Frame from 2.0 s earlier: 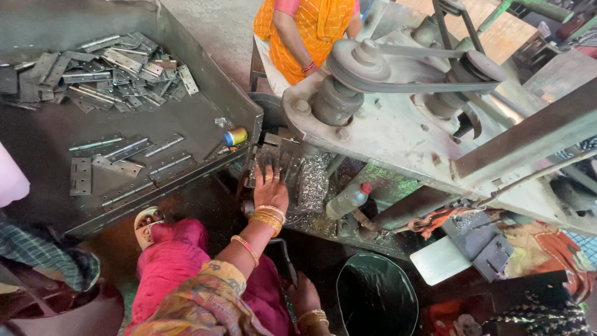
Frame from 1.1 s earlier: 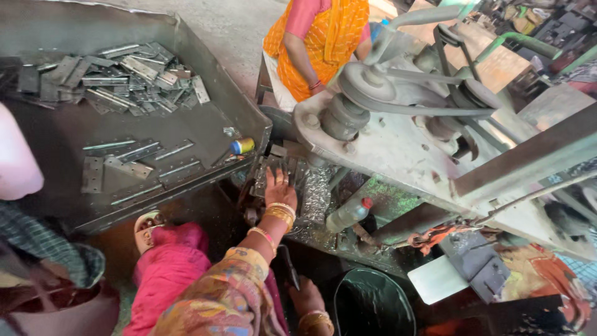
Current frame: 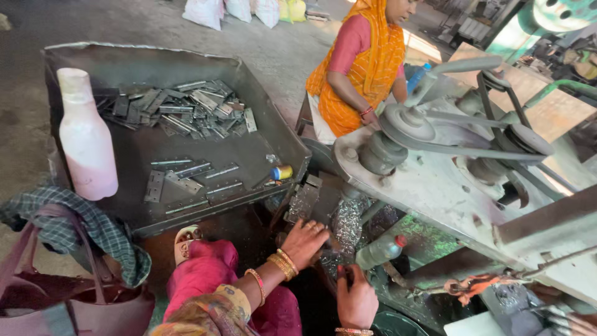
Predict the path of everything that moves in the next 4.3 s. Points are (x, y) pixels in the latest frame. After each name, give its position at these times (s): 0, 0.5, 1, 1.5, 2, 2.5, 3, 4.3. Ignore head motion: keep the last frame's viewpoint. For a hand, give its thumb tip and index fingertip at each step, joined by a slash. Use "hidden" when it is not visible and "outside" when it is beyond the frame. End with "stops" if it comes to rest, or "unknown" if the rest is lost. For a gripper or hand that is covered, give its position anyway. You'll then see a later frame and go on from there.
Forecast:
dark metal lever handle: (333, 285) (333, 273) (320, 293) (314, 294) (315, 298) (317, 290) (322, 295) (346, 289)
steel butt hinge: (326, 237) (332, 216) (329, 204) (326, 202) (327, 203) (324, 197) (318, 197) (333, 191)
steel butt hinge: (192, 170) (192, 170) (192, 170) (192, 170) (192, 170) (192, 170) (192, 170) (190, 182)
left hand: (320, 252)/(326, 238) (321, 238)/(323, 227) (319, 220)/(319, 215) (317, 221)/(318, 214) (315, 223)/(316, 215) (313, 217)/(316, 206) (319, 215)/(323, 206) (185, 182)/(186, 181)
right hand: (342, 270)/(348, 271) (339, 263)/(345, 267) (316, 308)/(328, 301) (314, 310)/(323, 302) (310, 311)/(313, 309) (313, 304)/(323, 305) (320, 309)/(335, 301) (359, 272)/(361, 272)

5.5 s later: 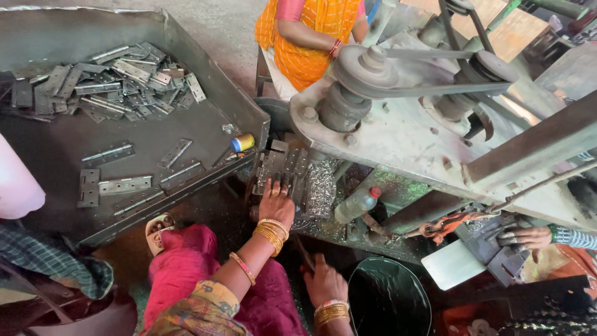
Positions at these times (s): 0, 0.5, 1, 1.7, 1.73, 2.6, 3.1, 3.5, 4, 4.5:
dark metal lever handle: (305, 254) (300, 266) (294, 268) (307, 244) (304, 241) (305, 231) (304, 253) (300, 256) (301, 258) (308, 251)
steel butt hinge: (292, 189) (295, 180) (289, 171) (293, 181) (293, 186) (290, 183) (290, 180) (290, 173) (290, 168) (295, 162)
left hand: (289, 198)/(286, 191) (290, 193)/(289, 182) (288, 189)/(290, 177) (295, 202)/(288, 187) (291, 206)/(288, 191) (286, 197)/(286, 190) (287, 195)/(287, 188) (287, 192)/(286, 188) (289, 187)/(288, 177) (294, 181)/(293, 169)
right hand: (306, 272)/(318, 262) (298, 279)/(305, 272) (297, 285)/(307, 269) (316, 244)/(327, 234) (315, 241)/(325, 233) (313, 236)/(323, 228) (304, 268)/(314, 262) (302, 273)/(310, 271) (303, 276)/(310, 273) (307, 265)/(316, 259)

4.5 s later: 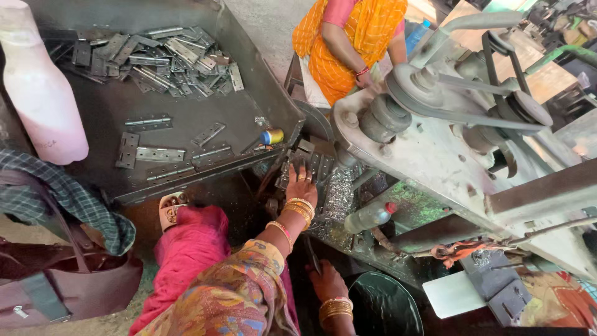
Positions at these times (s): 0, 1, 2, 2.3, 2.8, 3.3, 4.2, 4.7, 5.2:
dark metal lever handle: (313, 258) (325, 254) (320, 243) (321, 241) (316, 239) (305, 270) (300, 267) (304, 268) (316, 250)
steel butt hinge: (171, 173) (160, 174) (265, 179) (314, 198) (313, 200) (315, 187) (308, 180) (314, 172) (317, 189)
left hand: (312, 187)/(312, 176) (169, 177)/(177, 155) (257, 184)/(262, 173) (306, 208)/(307, 201) (299, 214)/(300, 204) (303, 202)/(303, 190) (296, 198)/(298, 191) (305, 192)/(307, 183) (303, 218)/(303, 197)
right hand: (311, 271)/(320, 267) (337, 242)/(346, 244) (332, 240)/(340, 246) (329, 241)/(337, 241) (320, 248)/(332, 247) (304, 289)/(317, 279) (301, 283)/(309, 277) (303, 285)/(311, 281) (326, 250)/(335, 244)

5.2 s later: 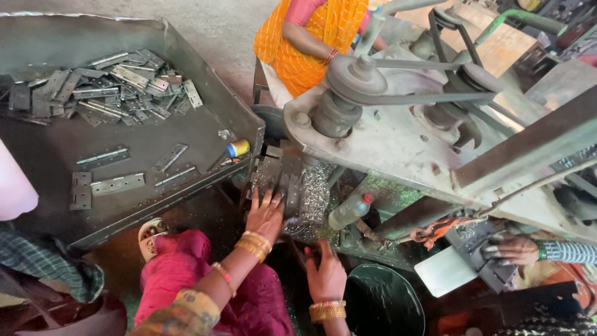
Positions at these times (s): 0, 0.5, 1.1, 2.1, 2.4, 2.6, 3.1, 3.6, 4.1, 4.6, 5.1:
dark metal lever handle: (299, 254) (299, 246) (295, 271) (293, 255) (293, 265) (297, 261) (296, 264) (293, 267) (295, 271) (296, 271) (302, 255)
steel butt hinge: (288, 193) (293, 190) (285, 190) (279, 178) (281, 182) (281, 185) (281, 180) (278, 176) (283, 175) (280, 170) (288, 175)
left hand: (283, 222)/(281, 201) (302, 195)/(297, 193) (283, 202)/(281, 195) (278, 197)/(279, 191) (280, 200)/(279, 193) (281, 201)/(279, 191) (277, 201)/(280, 194) (280, 198)/(280, 189) (280, 193)/(282, 184) (282, 191)/(285, 182) (167, 175)/(160, 164)
right hand: (309, 252)/(318, 243) (301, 246)/(310, 244) (291, 279)/(301, 274) (295, 274)/(303, 274) (295, 274)/(301, 273) (295, 274)/(302, 272) (294, 275)/(300, 274) (295, 283)/(300, 276) (292, 286)/(295, 282) (296, 292)/(304, 280) (315, 246)/(322, 242)

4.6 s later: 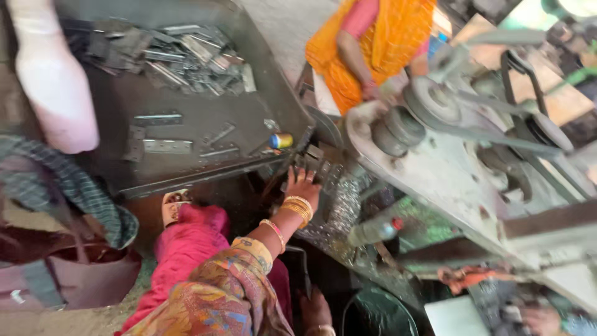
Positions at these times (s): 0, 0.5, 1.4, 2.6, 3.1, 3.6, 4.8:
dark metal lever handle: (306, 276) (324, 259) (321, 256) (311, 263) (311, 263) (317, 249) (306, 273)
steel butt hinge: (218, 134) (219, 148) (225, 162) (315, 209) (317, 199) (317, 198) (313, 206)
left hand: (313, 195)/(316, 188) (212, 157)/(208, 146) (220, 164)/(219, 151) (304, 223)/(303, 212) (306, 205)/(305, 198) (302, 217)/(302, 210) (305, 217)/(303, 207)
right hand: (302, 296)/(312, 287) (339, 252)/(345, 251) (333, 252)/(339, 259) (306, 276)/(318, 272) (304, 279)/(316, 275) (311, 258)/(324, 256) (304, 288)/(315, 278)

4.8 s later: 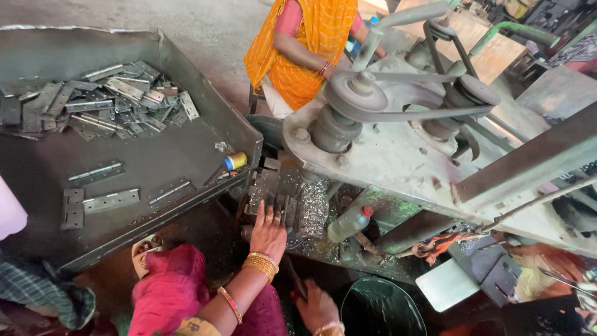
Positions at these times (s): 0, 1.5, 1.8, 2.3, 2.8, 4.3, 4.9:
dark metal lever handle: (296, 278) (293, 281) (307, 265) (301, 262) (296, 280) (293, 273) (290, 289)
steel butt hinge: (285, 212) (287, 178) (290, 226) (285, 207) (287, 198) (286, 188) (288, 184)
left hand: (281, 223)/(278, 212) (284, 200)/(283, 193) (278, 237)/(282, 225) (289, 212)/(283, 209) (286, 208)/(288, 190) (280, 207)/(281, 198) (285, 200)/(287, 185)
right hand: (296, 295)/(306, 281) (293, 304)/(300, 287) (316, 251)/(321, 247) (309, 253)/(317, 251) (293, 289)/(303, 285) (294, 294)/(302, 290) (291, 304)/(298, 293)

